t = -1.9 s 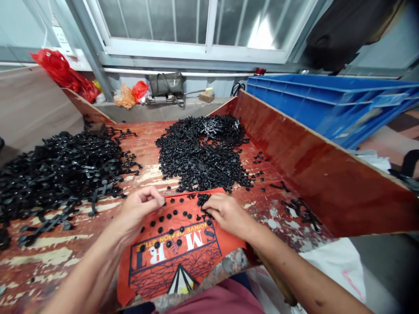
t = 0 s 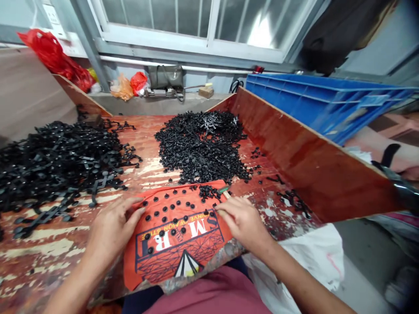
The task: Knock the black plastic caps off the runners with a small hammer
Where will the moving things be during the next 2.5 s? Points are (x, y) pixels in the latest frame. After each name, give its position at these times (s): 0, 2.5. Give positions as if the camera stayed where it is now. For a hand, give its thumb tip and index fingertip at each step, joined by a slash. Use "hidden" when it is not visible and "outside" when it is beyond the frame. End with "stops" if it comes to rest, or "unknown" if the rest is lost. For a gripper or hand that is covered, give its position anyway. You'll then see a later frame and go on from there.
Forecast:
left hand: (144, 208)/(144, 203) (166, 256)/(171, 258)
right hand: (220, 211)/(215, 214) (226, 202)/(221, 206)

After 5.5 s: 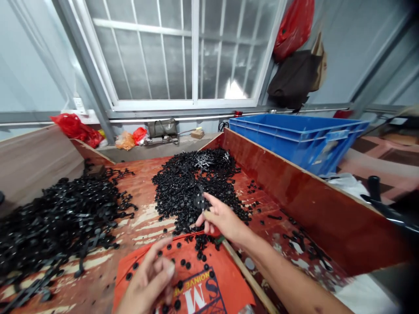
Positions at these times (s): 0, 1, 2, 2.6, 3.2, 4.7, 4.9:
small wooden-handled hammer: (244, 269) (244, 269) (244, 269) (244, 269) (255, 286) (252, 265) outside
black plastic runner with caps: (201, 201) (178, 247) (179, 254) outside outside outside outside
right hand: (202, 210)/(201, 193) (174, 265)/(181, 230) (184, 273)/(183, 275) (224, 270)/(218, 259) (245, 268)/(251, 270) (253, 281)/(242, 259) outside/(192, 308)

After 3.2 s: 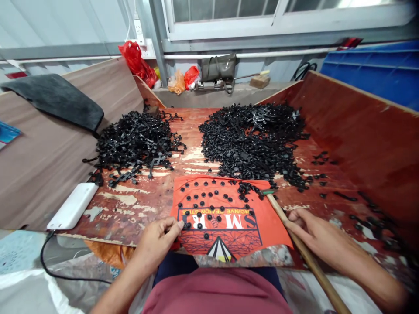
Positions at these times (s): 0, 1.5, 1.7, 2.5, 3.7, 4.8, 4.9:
small wooden-handled hammer: (295, 236) (309, 220) (248, 239) (212, 237) (224, 225) (199, 210) (199, 204)
black plastic runner with caps: (183, 226) (184, 224) (183, 224) (182, 226) (170, 202) stops
left hand: (182, 222)/(172, 239) (186, 225)/(177, 239) (185, 226)/(175, 240) (185, 226)/(177, 241) (180, 201)/(171, 201) stops
right hand: (286, 221)/(292, 225) (304, 231)/(291, 212) (261, 249)/(238, 222) (226, 246)/(205, 221) (233, 234)/(217, 210) (209, 216)/(193, 198) (207, 216)/(194, 198)

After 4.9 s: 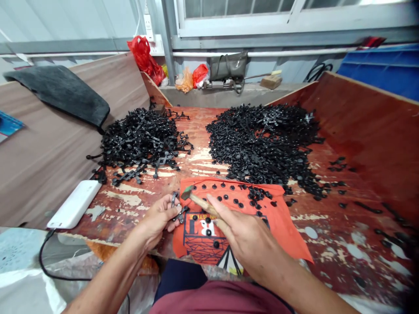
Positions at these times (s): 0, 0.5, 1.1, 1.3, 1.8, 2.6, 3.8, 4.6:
small wooden-handled hammer: (211, 209) (209, 216) (236, 215) (238, 224) (236, 229) (219, 223) (215, 223) (218, 192)
black plastic runner with caps: (177, 208) (173, 206) (176, 213) (181, 216) (183, 220) (183, 220) (183, 217) (180, 203)
left hand: (187, 205)/(178, 205) (178, 213)/(171, 192) (189, 213)/(179, 208) (195, 212)/(185, 210) (196, 212)/(186, 210) (195, 211)/(186, 212) (192, 210)/(186, 209) (171, 202)/(175, 201)
right hand: (218, 222)/(204, 201) (218, 225)/(204, 204) (245, 225)/(226, 200) (248, 235)/(230, 210) (243, 238)/(226, 213) (230, 236)/(215, 213) (227, 235)/(215, 212) (219, 203)/(217, 207)

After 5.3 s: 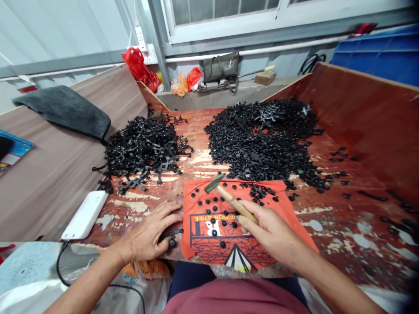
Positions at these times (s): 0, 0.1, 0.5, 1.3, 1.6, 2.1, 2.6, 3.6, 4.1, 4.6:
small wooden-handled hammer: (237, 206) (238, 207) (238, 205) (247, 206) (242, 205) (239, 206) (231, 201) (220, 194) (218, 194) (211, 195)
black plastic runner with caps: (171, 237) (171, 232) (169, 218) (175, 207) (177, 198) (183, 198) (187, 196) stops
left hand: (166, 236)/(184, 221) (162, 233)/(180, 219) (165, 227)/(168, 226) (185, 210)/(185, 207) (186, 191)/(183, 198) (191, 190)/(185, 200) (191, 191)/(186, 201) (192, 191)/(185, 201) (195, 191)/(187, 200) (192, 190)/(186, 200)
right hand: (239, 216)/(228, 204) (240, 217)/(228, 205) (241, 216)/(230, 205) (248, 215)/(238, 206) (247, 214)/(232, 201) (244, 215)/(232, 208) (239, 207)/(223, 198) (232, 203)/(214, 183) (229, 202)/(211, 183) (221, 204)/(205, 187)

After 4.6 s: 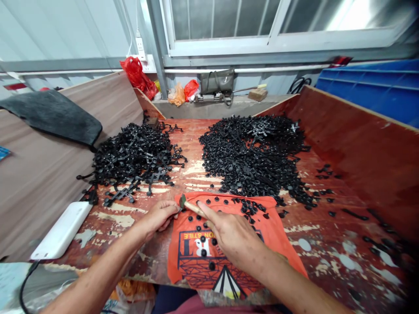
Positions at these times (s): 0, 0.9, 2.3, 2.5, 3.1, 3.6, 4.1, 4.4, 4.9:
small wooden-handled hammer: (202, 212) (214, 212) (222, 209) (224, 212) (219, 218) (229, 221) (241, 239) (243, 247) (242, 257)
black plastic runner with caps: (177, 210) (180, 210) (182, 214) (186, 217) (188, 217) (191, 238) (201, 253) (203, 253) (179, 249)
left hand: (182, 205)/(176, 215) (183, 207)/(177, 215) (184, 214)/(179, 224) (190, 218)/(183, 226) (195, 217)/(183, 226) (196, 234)/(185, 247) (204, 254)/(192, 269) (207, 254)/(195, 266) (194, 250)/(187, 262)
right hand: (212, 221)/(196, 202) (220, 219)/(205, 199) (228, 215)/(215, 194) (230, 220)/(218, 199) (227, 226)/(212, 205) (238, 233)/(221, 210) (249, 249)/(232, 223) (252, 260)/(234, 232) (255, 270)/(232, 243)

